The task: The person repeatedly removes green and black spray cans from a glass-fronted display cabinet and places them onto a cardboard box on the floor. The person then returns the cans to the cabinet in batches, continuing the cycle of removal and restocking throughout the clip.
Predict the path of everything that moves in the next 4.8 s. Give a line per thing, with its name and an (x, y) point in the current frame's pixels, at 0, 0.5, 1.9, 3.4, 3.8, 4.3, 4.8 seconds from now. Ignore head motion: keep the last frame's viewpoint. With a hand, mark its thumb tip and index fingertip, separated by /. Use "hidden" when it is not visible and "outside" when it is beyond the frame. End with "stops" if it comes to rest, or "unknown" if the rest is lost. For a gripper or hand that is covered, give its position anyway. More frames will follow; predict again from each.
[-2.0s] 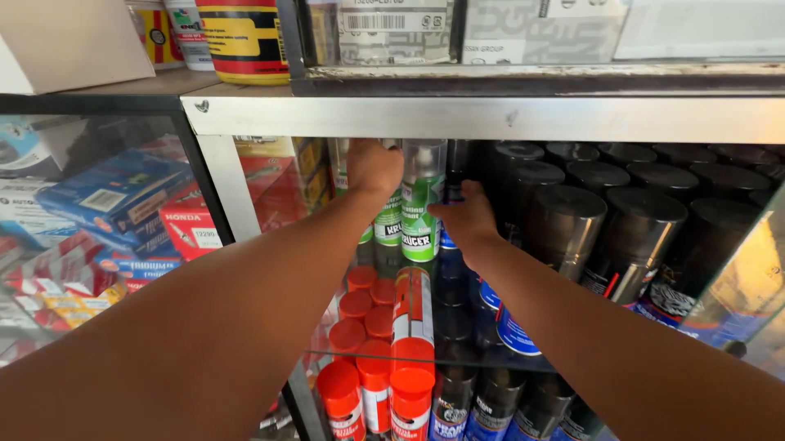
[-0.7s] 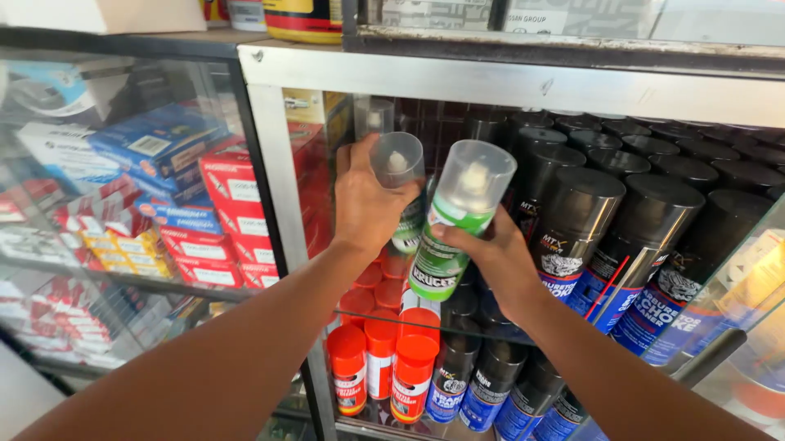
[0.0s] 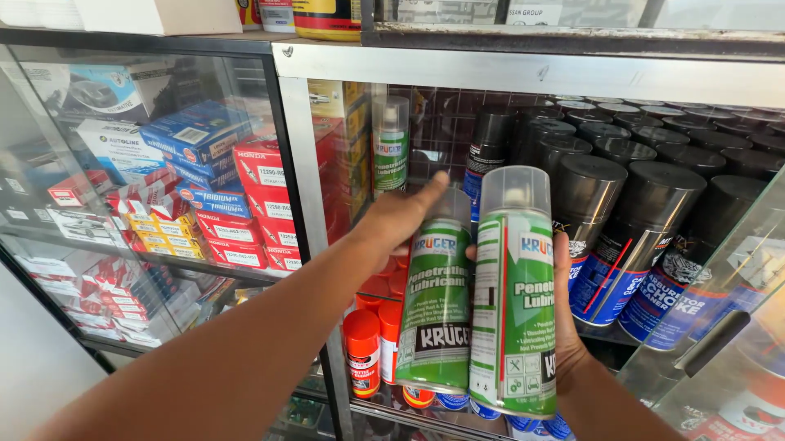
green Krüger lubricant spray can: (514, 294) (530, 308) (571, 333) hidden outside outside outside
green Krüger lubricant spray can: (437, 294) (462, 288) (518, 368) hidden hidden outside hidden
green Krüger lubricant spray can: (391, 149) (390, 146) (424, 234) hidden hidden outside outside
left hand: (442, 184)/(422, 211) (405, 158)/(378, 141) (435, 234)/(385, 247) unknown
right hand: (568, 231)/(476, 248) (582, 251)/(501, 254) (589, 255)/(506, 262) unknown

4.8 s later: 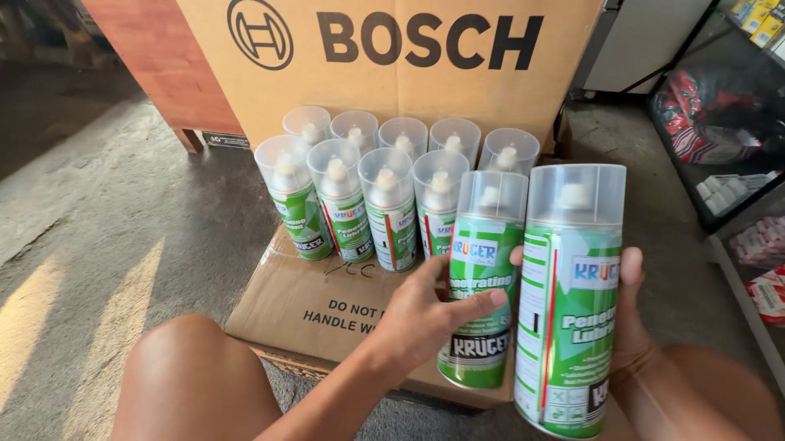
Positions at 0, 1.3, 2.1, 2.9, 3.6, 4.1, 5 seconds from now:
green Krüger lubricant spray can: (568, 301) (380, 250) (353, 312) stops
green Krüger lubricant spray can: (482, 282) (318, 246) (296, 299) stops
left hand: (499, 297)/(475, 261) (328, 299)/(277, 257) (595, 278)/(533, 288) unknown
right hand: (642, 252)/(525, 260) (351, 313)/(378, 256) (681, 322)/(725, 330) unknown

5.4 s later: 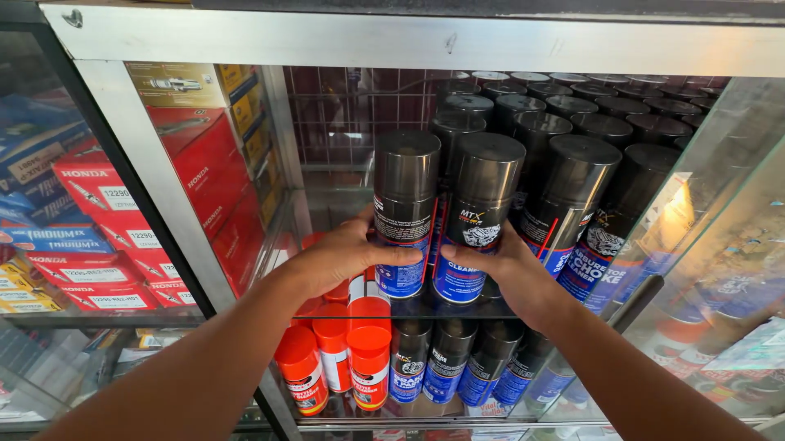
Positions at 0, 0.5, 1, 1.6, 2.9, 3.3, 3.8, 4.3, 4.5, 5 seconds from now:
black and blue carburetor cleaner can: (404, 216) (392, 219) (432, 355) hidden hidden hidden outside outside outside outside
black and blue carburetor cleaner can: (475, 218) (458, 220) (496, 292) hidden hidden hidden outside outside outside outside
black and blue carburetor cleaner can: (450, 153) (427, 148) (601, 317) hidden hidden hidden hidden hidden hidden hidden
left hand: (414, 262)/(407, 212) (414, 240)/(422, 204) (509, 391)/(417, 292) unknown
right hand: (446, 253)/(463, 216) (435, 255)/(428, 219) (481, 351)/(426, 309) unknown

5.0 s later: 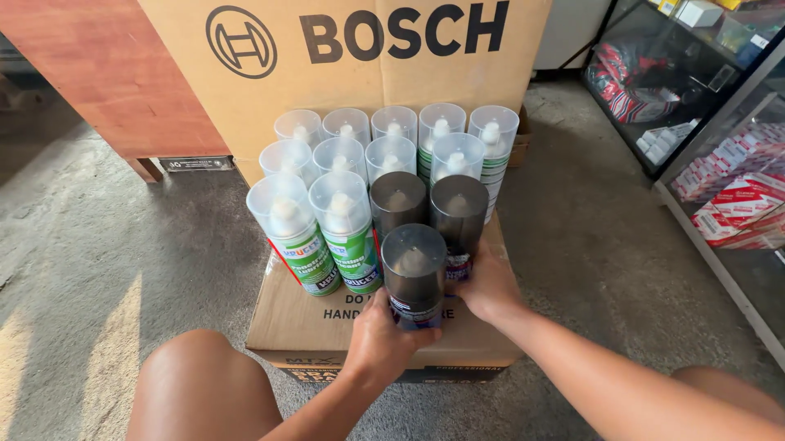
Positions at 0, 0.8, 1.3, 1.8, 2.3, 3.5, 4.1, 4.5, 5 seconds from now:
black and blue carburetor cleaner can: (415, 282) (503, 248) (515, 220) (512, 195) (490, 173) hidden hidden hidden hidden
black and blue carburetor cleaner can: (456, 233) (448, 217) (448, 217) (448, 217) (448, 217) hidden hidden hidden hidden
left hand: (437, 333)/(404, 296) (477, 296)/(466, 272) (472, 296)/(466, 284) (473, 290)/(470, 270) (477, 296)/(468, 265) unknown
right hand: (443, 287)/(462, 241) (484, 311)/(499, 265) (483, 278)/(503, 246) (480, 255)/(502, 222) (472, 245)/(482, 209) unknown

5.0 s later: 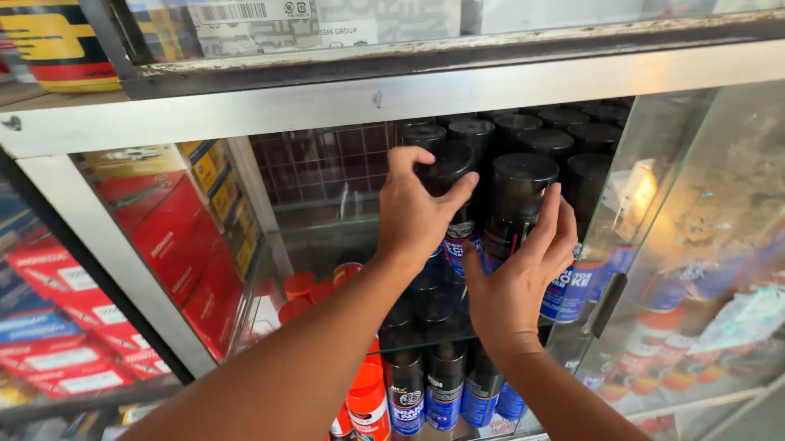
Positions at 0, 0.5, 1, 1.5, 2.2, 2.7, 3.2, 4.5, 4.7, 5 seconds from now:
black and blue carburetor cleaner can: (513, 227) (486, 232) (492, 283) (594, 372) outside outside outside outside (775, 355) outside
black and blue carburetor cleaner can: (451, 206) (418, 212) (409, 262) (488, 353) (680, 418) (706, 379) (701, 369) (667, 383) (683, 391) outside
pair of black and blue carburetor cleaner cans: (442, 147) (442, 147) (442, 147) (442, 147) (433, 193) (446, 193) (446, 189) (478, 200) (514, 215) (544, 279)
left hand: (472, 176)/(422, 154) (444, 218)/(407, 195) (426, 232)/(412, 217) (440, 204)/(419, 192) (479, 156)/(447, 114) (485, 160)/(438, 117) (480, 146)/(452, 106) (508, 203)/(480, 135) (522, 235)/(504, 159) (540, 297)/(525, 224)
right hand: (468, 250)/(557, 189) (459, 269)/(531, 210) (507, 271)/(481, 264) (677, 350)/(557, 300) outside outside/(751, 284) outside/(764, 276) outside/(703, 283) outside/(685, 272) outside/(707, 323)

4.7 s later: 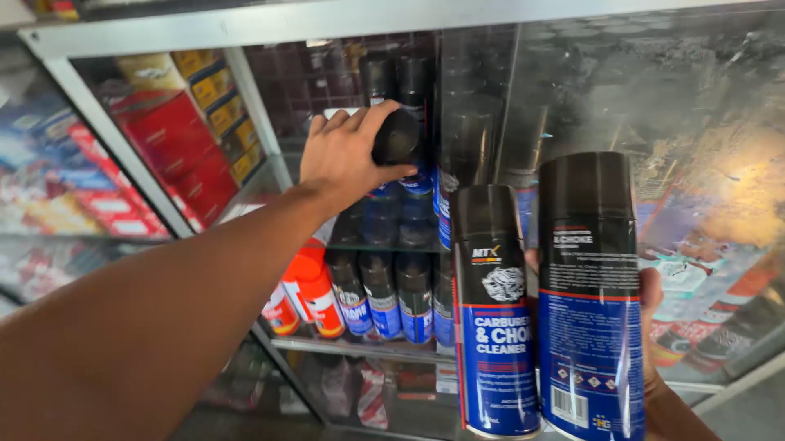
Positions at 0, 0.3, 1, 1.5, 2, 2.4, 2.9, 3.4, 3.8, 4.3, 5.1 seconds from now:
black and blue carburetor cleaner can: (590, 300) (611, 300) outside outside hidden hidden hidden hidden hidden hidden hidden
black and blue carburetor cleaner can: (493, 312) (533, 346) outside outside hidden hidden hidden hidden hidden hidden hidden
pair of black and blue carburetor cleaner cans: (395, 153) (385, 200) outside hidden hidden hidden hidden hidden hidden hidden hidden
left hand: (409, 174)/(390, 103) (381, 214)/(344, 145) unknown
right hand: (655, 257)/(554, 225) (660, 256)/(536, 263) (539, 413)/outside outside unknown

